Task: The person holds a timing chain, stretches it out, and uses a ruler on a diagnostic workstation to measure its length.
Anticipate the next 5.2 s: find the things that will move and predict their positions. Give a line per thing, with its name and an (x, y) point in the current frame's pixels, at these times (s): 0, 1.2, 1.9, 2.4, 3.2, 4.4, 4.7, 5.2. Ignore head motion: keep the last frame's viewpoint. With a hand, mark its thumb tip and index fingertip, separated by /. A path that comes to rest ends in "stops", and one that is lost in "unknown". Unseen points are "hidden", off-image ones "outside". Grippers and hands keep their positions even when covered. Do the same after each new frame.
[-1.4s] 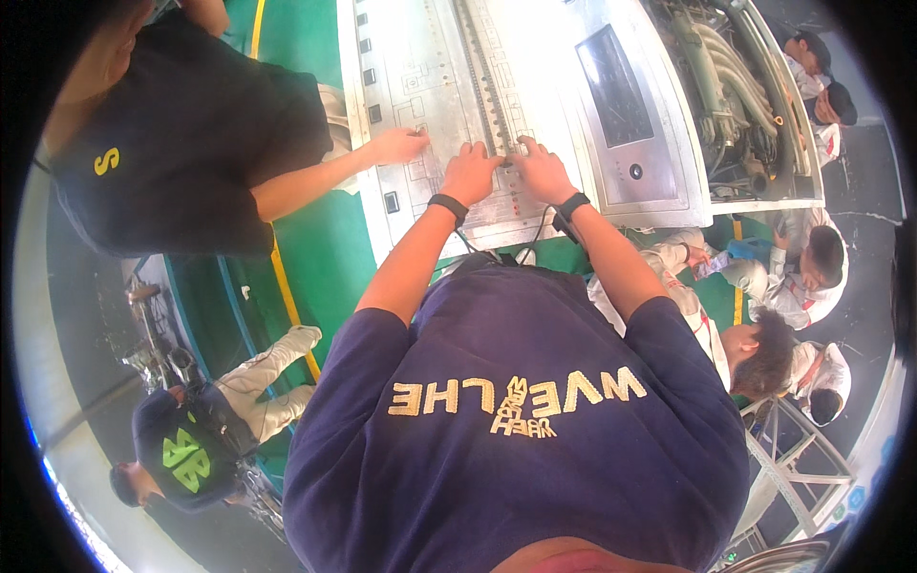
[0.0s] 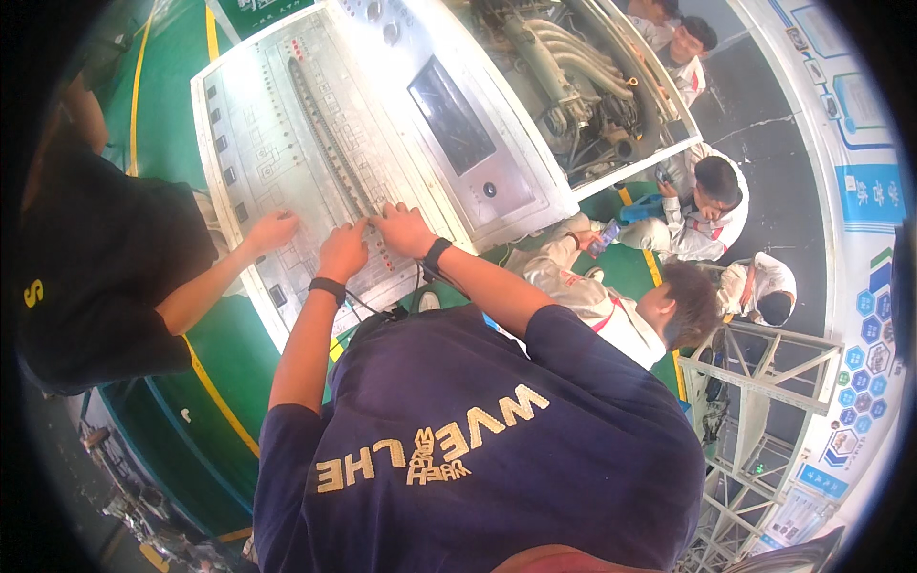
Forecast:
metal timing chain: (328, 143) (328, 143) (328, 143) (328, 143) (329, 155) (341, 145) (331, 212) (379, 288)
left hand: (363, 246)/(365, 220) (355, 251)/(362, 226) (351, 255)/(360, 225) (357, 251)/(362, 223) (339, 223)/(351, 224) (288, 85)/(272, 72) (248, 197)/(227, 182) (308, 321)/(276, 314)
right hand: (387, 235)/(373, 221) (384, 246)/(373, 225) (381, 235)/(372, 222) (369, 234)/(369, 221) (358, 276)/(355, 267) (336, 243)/(362, 185) (375, 249)/(376, 244) (459, 262)/(480, 272)

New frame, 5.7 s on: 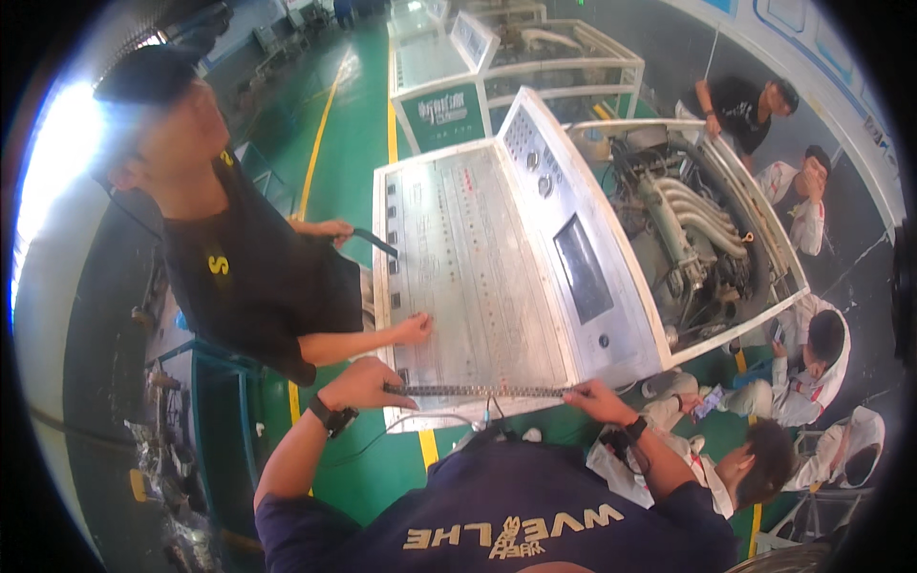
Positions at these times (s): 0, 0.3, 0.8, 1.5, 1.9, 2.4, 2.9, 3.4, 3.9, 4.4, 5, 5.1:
metal timing chain: (480, 391) (480, 377) (491, 383) (498, 337) (583, 288) (731, 279) (557, 338) (531, 353) (517, 365) (526, 354) (550, 365) (536, 372)
left hand: (411, 407)/(381, 395) (409, 392)/(392, 391) (418, 403)/(399, 406) (428, 385)/(415, 402) (508, 301)/(496, 324) (702, 237)/(672, 267) (518, 286)/(504, 316) (485, 305)/(480, 336) (468, 324)/(463, 353) (462, 342)/(457, 372) (475, 344)/(472, 378) (468, 338)/(470, 372)
right hand: (564, 398)/(574, 406) (572, 380)/(583, 391) (569, 383)/(591, 389) (552, 384)/(571, 394) (581, 355)/(581, 383) (727, 368)/(707, 393) (610, 382)/(603, 401) (580, 387)/(580, 407) (561, 391)/(561, 411) (574, 363)/(576, 384) (610, 354)/(610, 372) (598, 369)/(601, 384)

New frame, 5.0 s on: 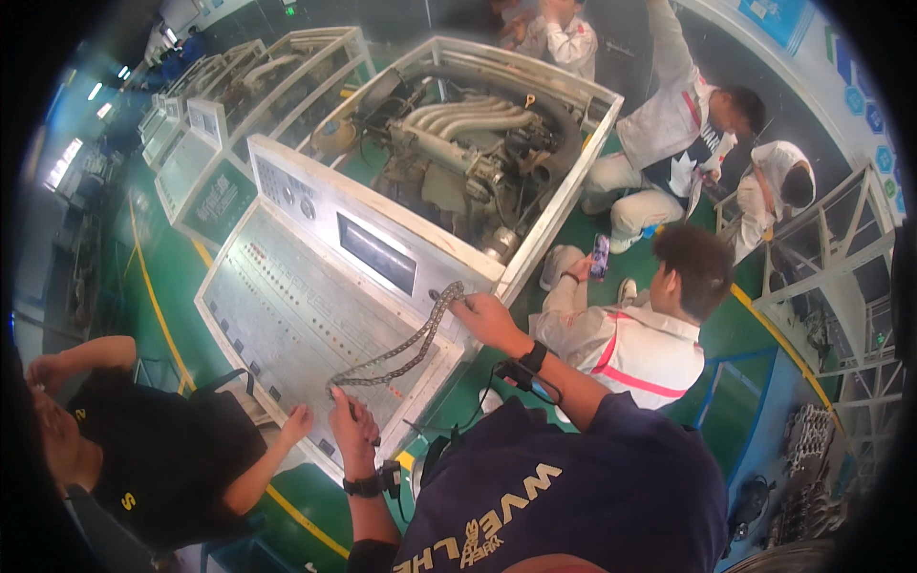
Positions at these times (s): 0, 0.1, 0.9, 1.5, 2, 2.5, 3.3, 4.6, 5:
metal timing chain: (410, 354) (403, 369) (466, 358) (389, 401) (432, 327) (419, 404) (419, 441) (469, 398) (459, 387)
left hand: (333, 390)/(356, 417) (323, 390)/(350, 414) (386, 397)/(394, 413) (297, 388)/(313, 398) (381, 405)/(392, 429) (349, 377)/(367, 398) (347, 419)/(360, 435) (403, 434)/(409, 448) (410, 440)/(415, 454)
right hand: (451, 304)/(468, 316) (450, 325)/(468, 332) (523, 296)/(529, 290) (469, 424)/(482, 403) (474, 322)/(489, 332) (440, 373)/(459, 370) (469, 401)/(482, 388) (534, 394)/(542, 395) (522, 403)/(523, 400)

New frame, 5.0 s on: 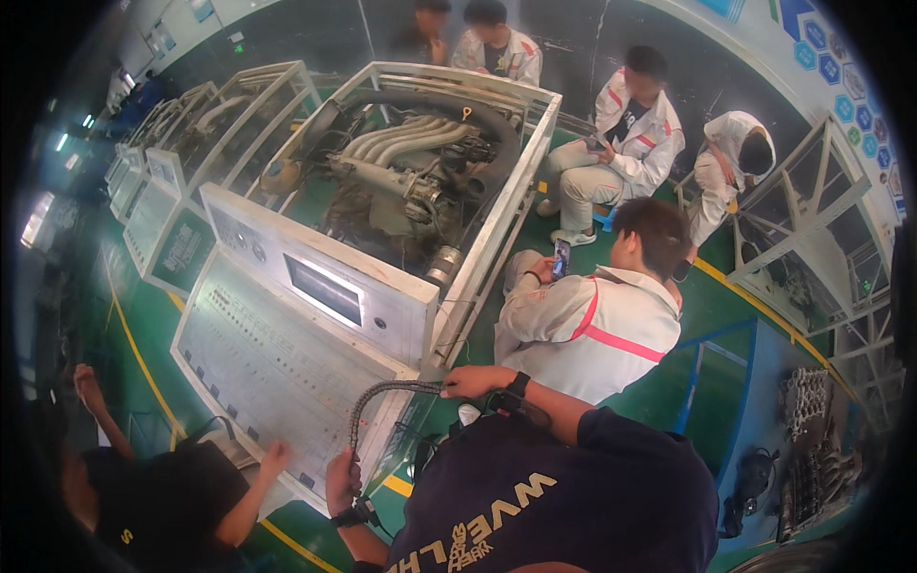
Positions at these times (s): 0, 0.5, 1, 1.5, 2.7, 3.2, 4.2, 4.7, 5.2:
metal timing chain: (377, 390) (382, 380) (369, 364) (354, 357) (306, 336) (326, 340) (391, 451) (381, 437) (382, 448)
left hand: (342, 449)/(352, 463) (363, 463)/(370, 470) (365, 440)/(366, 452) (365, 435)/(366, 452) (268, 454)/(286, 452) (302, 442)/(319, 454) (322, 458)/(325, 465) (317, 474)/(320, 487) (319, 463)/(315, 474)
right hand: (441, 394)/(447, 391) (440, 382)/(446, 379) (429, 386)/(435, 378) (409, 387)/(424, 384) (395, 367)/(399, 354) (419, 364)/(428, 359) (415, 379)/(429, 373) (412, 358)/(425, 351) (420, 368)/(430, 362)

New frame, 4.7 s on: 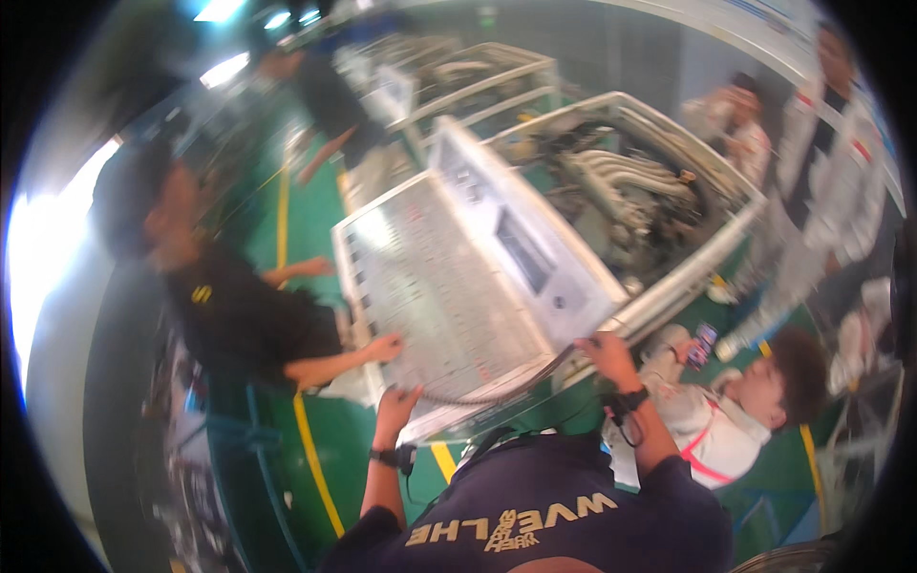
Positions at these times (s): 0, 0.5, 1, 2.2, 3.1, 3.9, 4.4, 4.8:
metal timing chain: (502, 395) (495, 405) (515, 309) (495, 260) (483, 290) (498, 328) (491, 332) (463, 318)
left hand: (420, 392)/(409, 404) (430, 383)/(416, 391) (439, 274)/(423, 262) (414, 284)/(409, 307) (394, 327)/(396, 338) (411, 325)/(406, 335) (405, 356)/(401, 372) (400, 374)/(403, 393)
right hand: (574, 345)/(584, 348) (573, 358)/(580, 361) (591, 290)/(593, 305) (568, 288)/(584, 304) (578, 270)/(590, 285) (580, 281)/(594, 293) (574, 312)/(590, 322) (535, 334)/(551, 344)

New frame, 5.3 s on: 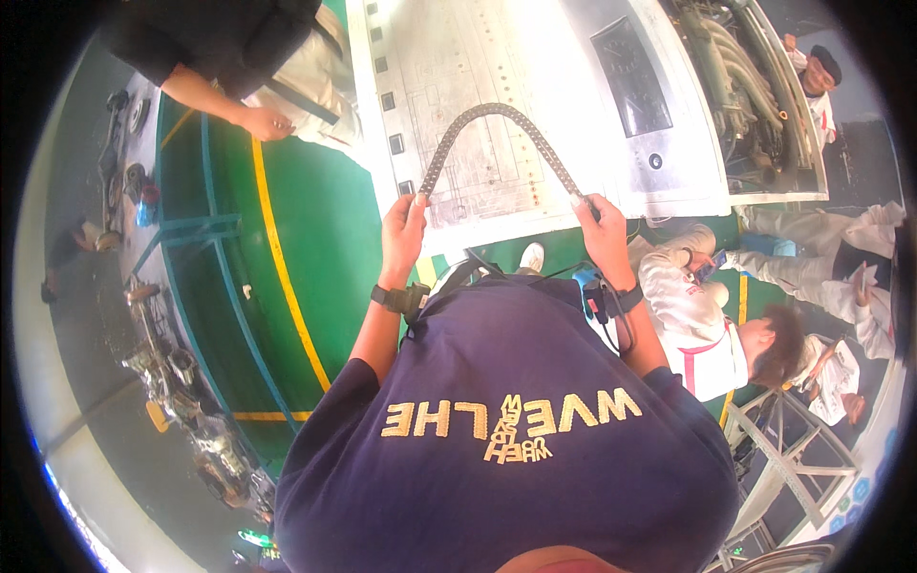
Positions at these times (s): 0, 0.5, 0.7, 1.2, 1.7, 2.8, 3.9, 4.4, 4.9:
metal timing chain: (494, 109) (419, 110) (407, 190) (523, 143) (620, 231) (532, 157) (481, 165) (458, 210) (481, 210)
left hand: (420, 199)/(428, 207) (465, 174)/(468, 185) (447, 191)/(455, 206) (529, 228)/(517, 238) (578, 284)/(560, 281) (410, 136)/(406, 135) (404, 241)/(407, 249) (403, 272)/(406, 281) (407, 297)/(417, 291)
right hand: (575, 202)/(579, 210) (505, 196)/(511, 201) (488, 216)/(499, 223) (539, 201)/(539, 215) (612, 221)/(604, 228) (575, 198)/(567, 204) (517, 231)/(526, 235) (463, 285)/(474, 287) (466, 302)/(473, 306)

